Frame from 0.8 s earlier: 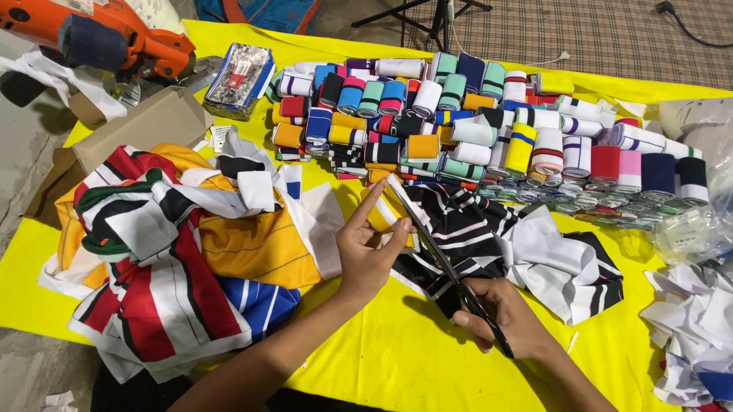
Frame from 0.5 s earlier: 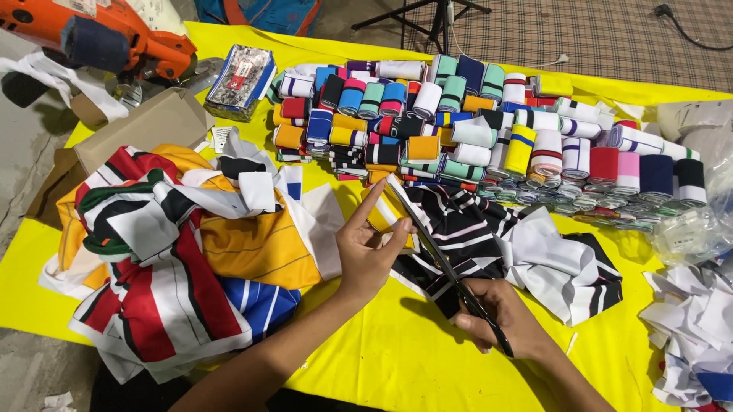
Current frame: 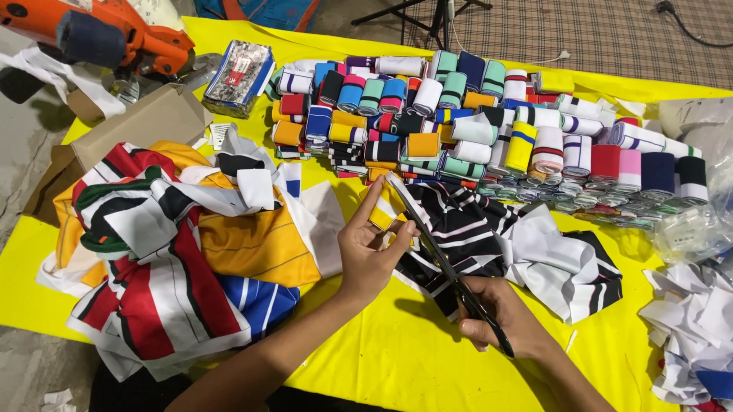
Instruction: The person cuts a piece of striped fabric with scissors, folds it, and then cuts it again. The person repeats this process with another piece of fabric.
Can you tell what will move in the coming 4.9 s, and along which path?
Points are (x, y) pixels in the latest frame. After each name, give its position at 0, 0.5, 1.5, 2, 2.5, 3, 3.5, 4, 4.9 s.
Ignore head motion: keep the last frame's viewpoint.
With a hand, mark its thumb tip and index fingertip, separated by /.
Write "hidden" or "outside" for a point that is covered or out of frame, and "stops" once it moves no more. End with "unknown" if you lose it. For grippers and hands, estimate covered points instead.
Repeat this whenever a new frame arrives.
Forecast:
black scissors: (454, 278) (454, 278) (454, 279) (454, 278) (455, 247) (457, 251) (459, 254) (457, 256) (466, 258)
yellow and white striped fabric strip: (384, 212) (381, 214) (381, 210) (384, 213) (399, 176) (404, 179) (404, 180) (403, 184) (406, 189)
left hand: (412, 227)/(381, 177) (394, 209)/(380, 180) (400, 215)/(380, 173) (405, 219)/(390, 179) (424, 186)/(402, 133) (429, 196)/(411, 136) (429, 201)/(413, 144) (430, 203)/(416, 146) (424, 194)/(417, 179)
right hand: (458, 325)/(462, 323) (460, 322)/(464, 323) (469, 328)/(466, 328) (466, 327)/(463, 329) (446, 293)/(453, 300) (456, 304)/(460, 306) (466, 308)/(463, 309) (459, 305)/(463, 313) (471, 304)/(470, 314)

